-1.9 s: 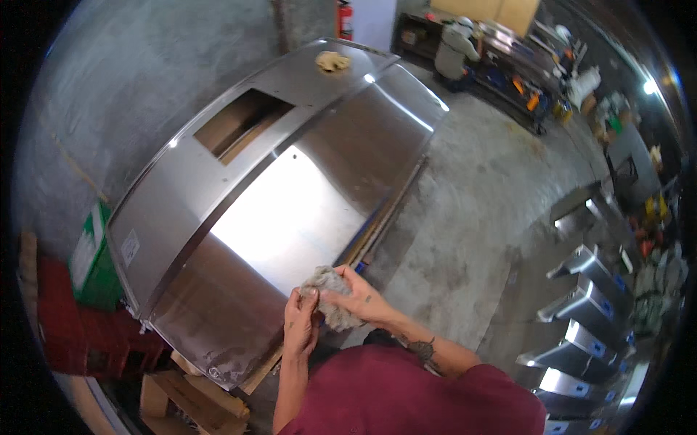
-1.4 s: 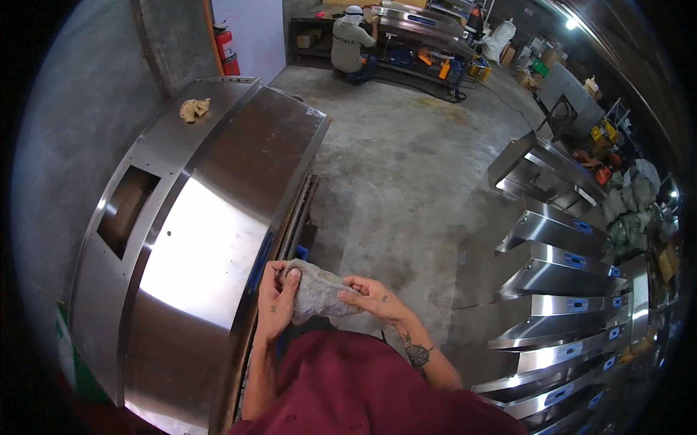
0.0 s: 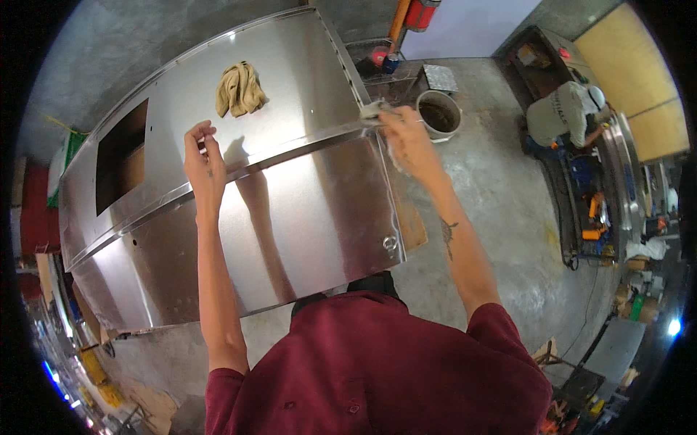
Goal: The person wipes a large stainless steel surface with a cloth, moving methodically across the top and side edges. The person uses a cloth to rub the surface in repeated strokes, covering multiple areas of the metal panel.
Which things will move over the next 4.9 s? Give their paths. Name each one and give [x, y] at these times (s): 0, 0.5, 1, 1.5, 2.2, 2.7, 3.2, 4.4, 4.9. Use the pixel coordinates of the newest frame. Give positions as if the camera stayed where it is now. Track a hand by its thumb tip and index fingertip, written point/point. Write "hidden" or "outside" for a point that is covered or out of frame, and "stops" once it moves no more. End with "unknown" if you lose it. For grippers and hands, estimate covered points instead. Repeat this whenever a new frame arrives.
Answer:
grey wiping cloth: [377, 115] [362, 119] [357, 114] [380, 126] [386, 118] [354, 108] [336, 63] [375, 116] [349, 84]
left hand: [208, 135]/[208, 124] [210, 135]/[204, 120] [216, 133]/[211, 116] [220, 133]/[213, 115] [222, 132]/[215, 114] [223, 131]/[217, 113] [222, 132]/[217, 115] [231, 133]/[225, 113] [226, 137]/[221, 118]
right hand: [380, 128]/[377, 114] [377, 136]/[362, 121] [380, 133]/[365, 120] [390, 139]/[377, 123] [396, 138]/[385, 122] [365, 111]/[367, 105] [352, 58]/[340, 59] [377, 116]/[381, 117] [368, 73]/[354, 74]

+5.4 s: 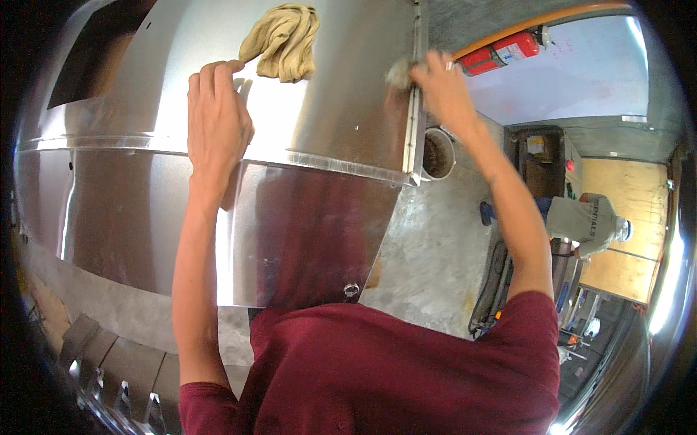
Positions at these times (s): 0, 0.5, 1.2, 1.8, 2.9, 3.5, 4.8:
grey wiping cloth: [401, 74] [408, 30] [405, 51] outside [394, 111] outside hidden
left hand: [228, 93]/[235, 66] [227, 95]/[234, 70] [232, 95]/[236, 71] [222, 95]/[228, 72] [224, 97]/[229, 73] [215, 98]/[220, 75] [197, 96]/[202, 76]
right hand: [428, 85]/[417, 74] [422, 41]/[420, 36] [412, 55]/[420, 60] [402, 14]/[410, 14] [397, 132]/[405, 126] [399, 12]/[405, 11] outside

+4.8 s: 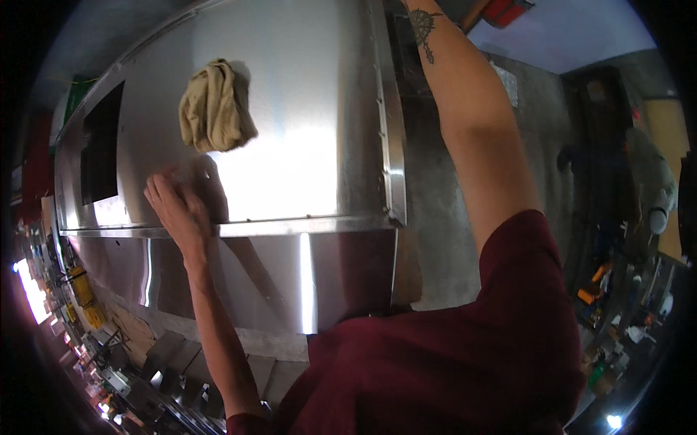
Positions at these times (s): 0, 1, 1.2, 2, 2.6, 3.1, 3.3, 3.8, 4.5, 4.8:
grey wiping cloth: hidden [403, 169] [393, 182] [413, 211] [403, 222] [382, 214] [393, 210] [484, 232] [379, 224] [358, 215]
left hand: [178, 187]/[174, 169] [162, 176]/[162, 156] [164, 176]/[163, 155] [170, 173]/[168, 153] [189, 166]/[183, 147] [199, 163]/[191, 143] [204, 161]/[196, 140] [205, 154]/[198, 134] [168, 159]/[163, 140] [160, 175]/[155, 157]
right hand: outside [399, 186]/[386, 177] [388, 200]/[377, 188] [423, 208]/[412, 191] [392, 239]/[402, 225] [379, 227]/[381, 213] [380, 222]/[386, 208] [479, 240]/[484, 232] [385, 241]/[385, 231] [343, 219]/[347, 212]

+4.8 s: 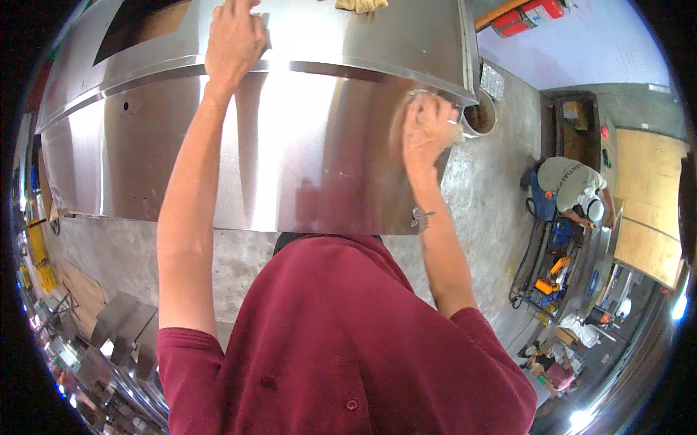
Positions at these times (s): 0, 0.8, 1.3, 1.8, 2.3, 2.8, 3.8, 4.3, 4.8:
grey wiping cloth: [427, 100] [440, 99] [355, 82] [418, 98] [214, 76] [313, 81] [212, 78] [120, 90] [116, 96]
left hand: [249, 17]/[251, 2] [253, 16]/outside [185, 170]/[179, 158] [294, 311]/[294, 309] [234, 300]/[235, 296] [246, 322]/[249, 321] [250, 324]/[252, 320] [208, 310]/[211, 306] [183, 310]/[187, 308]
right hand: [412, 103]/[418, 97] [428, 103]/[434, 99] [359, 93]/[361, 88] [402, 100]/[407, 91] [178, 85]/[178, 81] [290, 73]/[295, 68] [190, 77]/[191, 71] [101, 100]/[101, 96] [112, 103]/[111, 99]

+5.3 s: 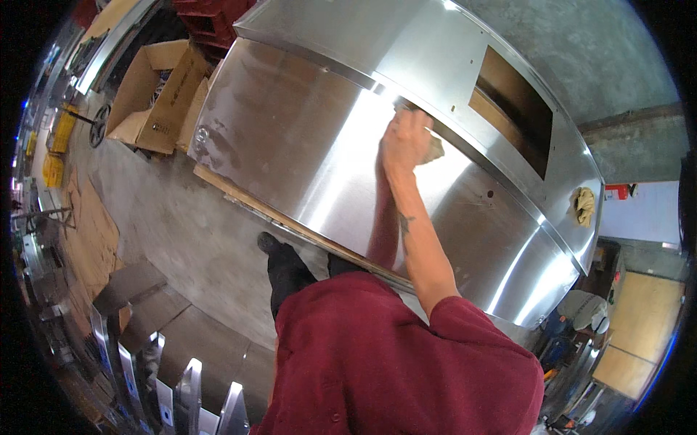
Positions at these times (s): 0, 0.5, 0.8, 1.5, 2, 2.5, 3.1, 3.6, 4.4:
grey wiping cloth: [429, 145] [452, 151] [441, 158] [439, 137] [437, 131] [355, 107] [381, 124] [377, 125] [281, 54]
left hand: [273, 323]/[275, 322] [213, 278]/[216, 278] [196, 263]/[199, 265] [194, 265]/[197, 265] [186, 264]/[192, 264] [190, 276]/[195, 276] [193, 276]/[198, 277] [193, 276]/[199, 276] [196, 284]/[201, 285]
right hand: [398, 118]/[400, 117] [436, 143]/[441, 138] [429, 142]/[435, 135] [439, 144]/[447, 137] [435, 140]/[441, 133] [335, 80]/[336, 74] [356, 91]/[356, 84] [358, 94]/[362, 84] [253, 47]/[254, 42]

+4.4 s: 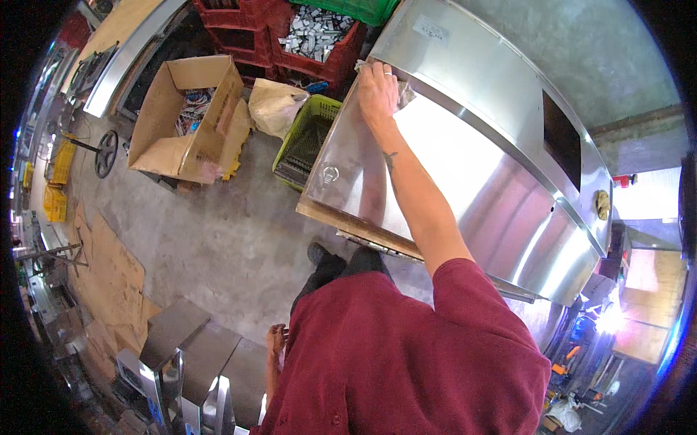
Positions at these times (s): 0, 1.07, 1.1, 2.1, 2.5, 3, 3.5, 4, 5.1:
grey wiping cloth: [399, 91] [237, 204] [236, 195] [346, 67] [366, 68] [366, 64] [338, 70] [306, 96] hidden
left hand: [280, 322]/[282, 322] [254, 201]/[227, 173] [254, 196]/[234, 170] [350, 63]/[355, 65] [369, 73]/[372, 75] [370, 70]/[372, 73] [327, 61]/[335, 62] [294, 87]/[302, 89] [260, 236]/[255, 227]
right hand: [365, 78]/[366, 73] [250, 199]/[241, 193] [249, 193]/[240, 188] [443, 55]/[455, 59] [439, 54]/[453, 55] [438, 55]/[452, 55] [439, 55]/[452, 54] [441, 51]/[453, 50] [422, 325]/[428, 321]

